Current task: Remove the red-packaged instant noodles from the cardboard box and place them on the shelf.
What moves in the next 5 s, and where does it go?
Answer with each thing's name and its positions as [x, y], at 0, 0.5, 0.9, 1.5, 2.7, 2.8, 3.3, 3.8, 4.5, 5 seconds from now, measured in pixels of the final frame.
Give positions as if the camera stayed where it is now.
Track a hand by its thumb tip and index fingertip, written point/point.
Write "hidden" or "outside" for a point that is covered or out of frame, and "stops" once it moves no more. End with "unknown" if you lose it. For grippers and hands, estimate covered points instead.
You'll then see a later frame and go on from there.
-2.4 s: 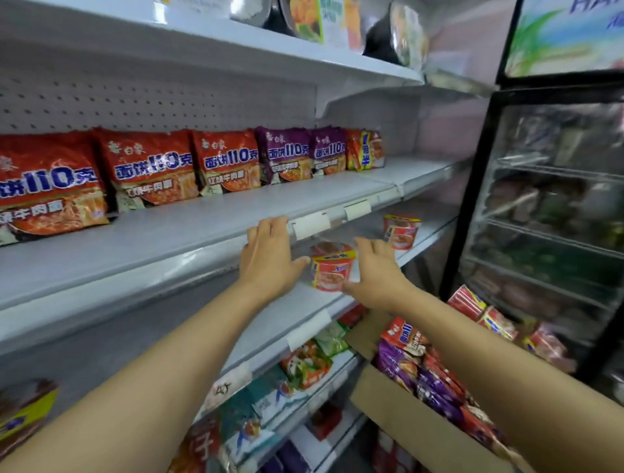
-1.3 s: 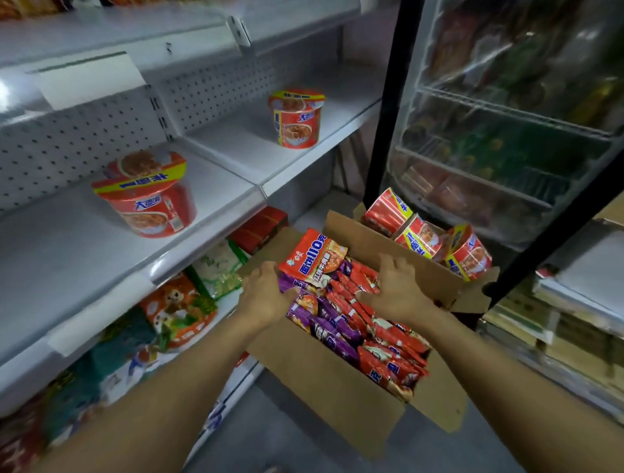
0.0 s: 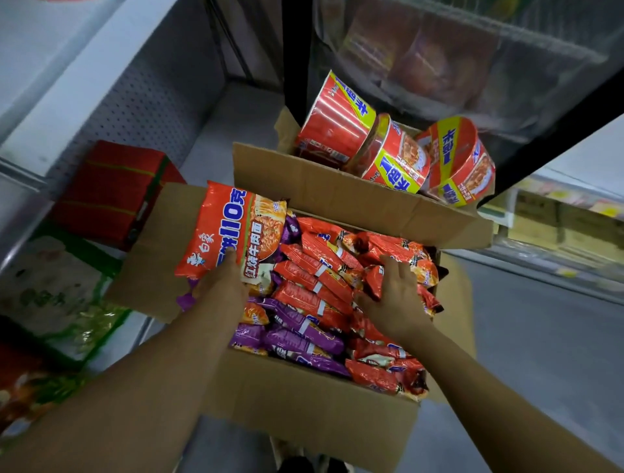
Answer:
red instant noodle packet: [234, 232] [234, 225] [232, 228] [230, 243] [63, 300] outside hidden hidden hidden hidden
red instant noodle packet: [331, 254] [331, 254] [324, 250] [325, 245] [307, 202] [280, 200] hidden hidden hidden hidden
left hand: [231, 250]/[235, 262] [241, 228]/[233, 247] [236, 236]/[229, 245] [228, 253]/[224, 257] outside outside unknown
right hand: [356, 291]/[379, 251] [342, 285]/[363, 249] [325, 267]/[335, 242] [336, 256]/[342, 244] [352, 146]/[345, 120] [332, 128]/[323, 104] unknown

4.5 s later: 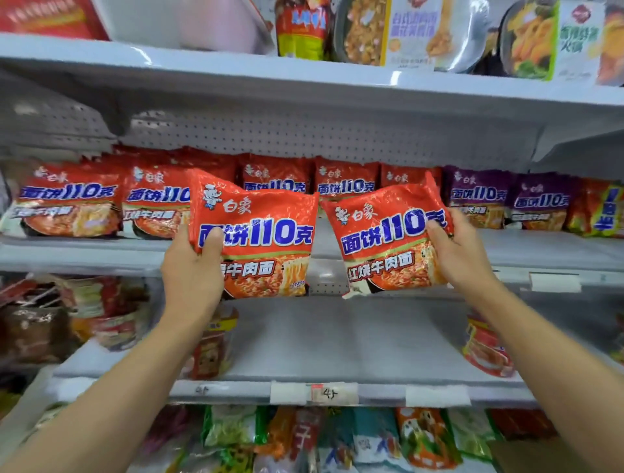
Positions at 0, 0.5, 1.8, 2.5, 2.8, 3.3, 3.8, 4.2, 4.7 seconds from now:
red instant noodle packet: [255, 237] [191, 194] [268, 198] [269, 199] [268, 197] [268, 197] hidden hidden hidden
red instant noodle packet: [388, 237] [297, 184] [279, 161] [279, 161] [279, 161] hidden hidden hidden hidden
left hand: [217, 222]/[215, 217] [149, 179]/[152, 178] [239, 185]/[233, 190] [247, 208]/[241, 178] [286, 220]/[276, 195] [416, 292]/[410, 258] [590, 438]/[569, 395] outside outside
right hand: [428, 216]/[425, 210] [324, 172]/[324, 172] [321, 203]/[336, 187] [322, 210]/[336, 185] [345, 224]/[361, 194] [454, 310]/[476, 276] outside outside outside

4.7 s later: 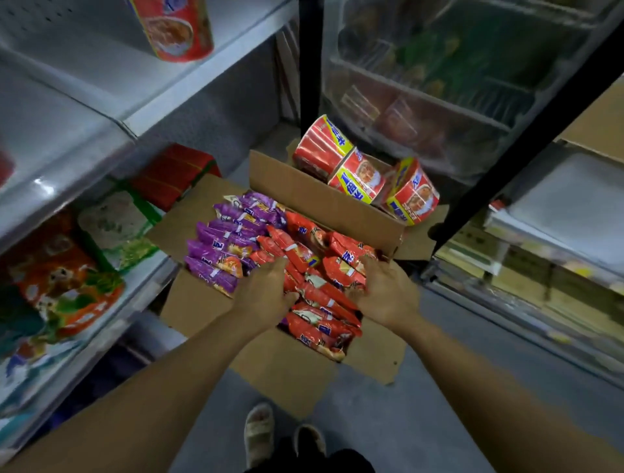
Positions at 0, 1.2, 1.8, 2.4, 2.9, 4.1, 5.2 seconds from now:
red instant noodle packet: [330, 295] [341, 296] [359, 252] [427, 283] [424, 292] [373, 170] hidden
red instant noodle packet: hidden hidden hidden [347, 294] [342, 298] [236, 189] hidden
left hand: [297, 291]/[286, 259] [332, 282]/[334, 270] [330, 236]/[335, 237] [341, 300]/[345, 274] [326, 293]/[333, 282] [199, 167]/[203, 166] unknown
right hand: [346, 286]/[358, 255] [383, 289]/[388, 277] [368, 264]/[380, 263] [442, 290]/[450, 291] [440, 297]/[447, 300] [404, 165]/[407, 166] unknown

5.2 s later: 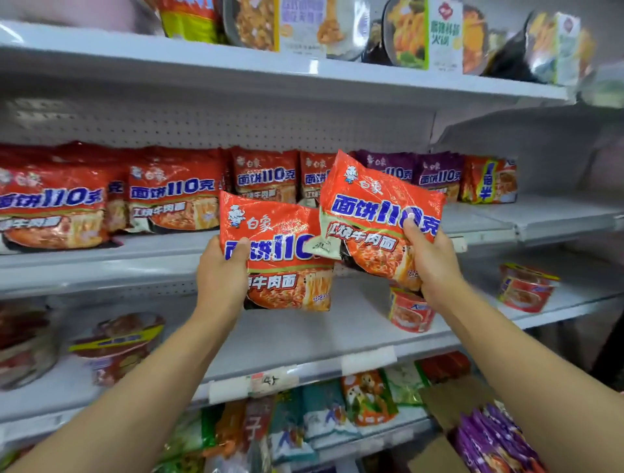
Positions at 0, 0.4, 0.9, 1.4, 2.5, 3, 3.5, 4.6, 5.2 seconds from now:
red instant noodle packet: [378, 217] [261, 175] [186, 187] [185, 207] [153, 209] [153, 209] [153, 209] hidden hidden
red instant noodle packet: [276, 254] [116, 240] [5, 245] [25, 240] [271, 175] [268, 180] [268, 182] [273, 181] hidden
left hand: [241, 234]/[243, 233] [66, 219]/[71, 215] outside outside [242, 158]/[242, 163] [245, 171]/[243, 173] [249, 180]/[232, 174] [407, 267]/[399, 234] [533, 395]/[520, 358]
right hand: [405, 215]/[405, 217] [275, 167]/[282, 170] [188, 171]/[213, 179] [179, 197]/[216, 186] [319, 199]/[329, 176] [322, 199]/[326, 182] [322, 201]/[328, 183] [433, 284]/[456, 257] [591, 422]/[620, 402]

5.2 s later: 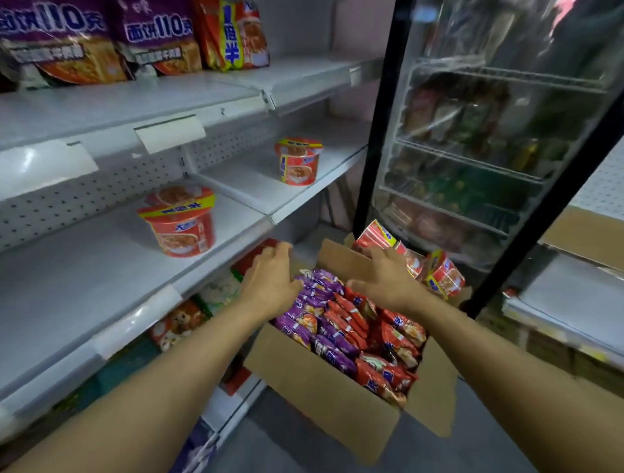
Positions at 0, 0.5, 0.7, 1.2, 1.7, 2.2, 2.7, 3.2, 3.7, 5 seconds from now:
red instant noodle packet: [388, 371] [388, 371] [388, 371] [393, 371] [391, 372] [382, 325] [342, 312] [333, 319] [331, 314] [226, 173]
red instant noodle packet: [379, 384] [379, 384] [379, 384] [379, 384] [379, 384] [379, 384] [370, 377] [370, 371] [386, 361] [345, 179]
left hand: [303, 279]/[289, 245] [372, 324]/[360, 297] [380, 351]/[373, 324] [386, 368]/[384, 348] [384, 363]/[381, 356] [377, 319]/[372, 314] [334, 303]/[332, 302] [326, 312]/[322, 309] [322, 305]/[320, 305] [194, 160]/[186, 159]
right hand: [345, 280]/[363, 249] [402, 320]/[411, 299] [409, 343]/[415, 324] [402, 379]/[404, 356] [413, 387]/[421, 370] [399, 378]/[410, 357] [372, 390]/[381, 371] [369, 379]/[379, 361] [385, 356]/[394, 345] [350, 158]/[350, 156]

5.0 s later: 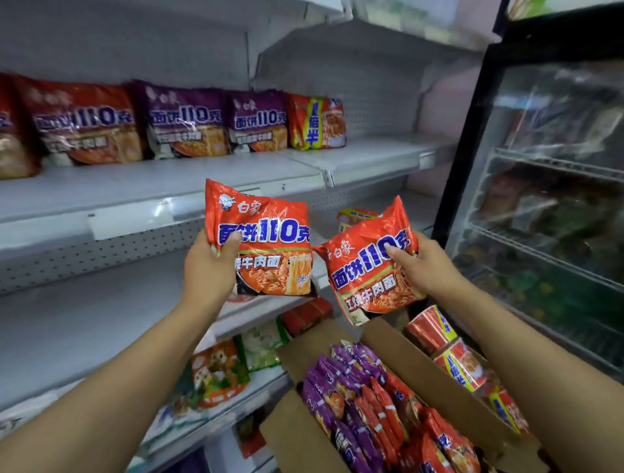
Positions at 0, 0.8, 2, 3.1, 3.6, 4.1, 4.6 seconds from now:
red instant noodle packet: [261, 241] [20, 172] outside [15, 174] [19, 174] [15, 170] [15, 170]
red instant noodle packet: [372, 263] [152, 153] outside outside outside outside hidden
left hand: [236, 228]/[233, 225] outside outside outside outside [70, 162]/[46, 115] [257, 240]/[256, 204]
right hand: [384, 243]/[386, 241] [191, 127]/[187, 129] outside [60, 154]/[86, 134] [52, 153]/[85, 129] [123, 166]/[156, 128] [266, 251]/[300, 224]

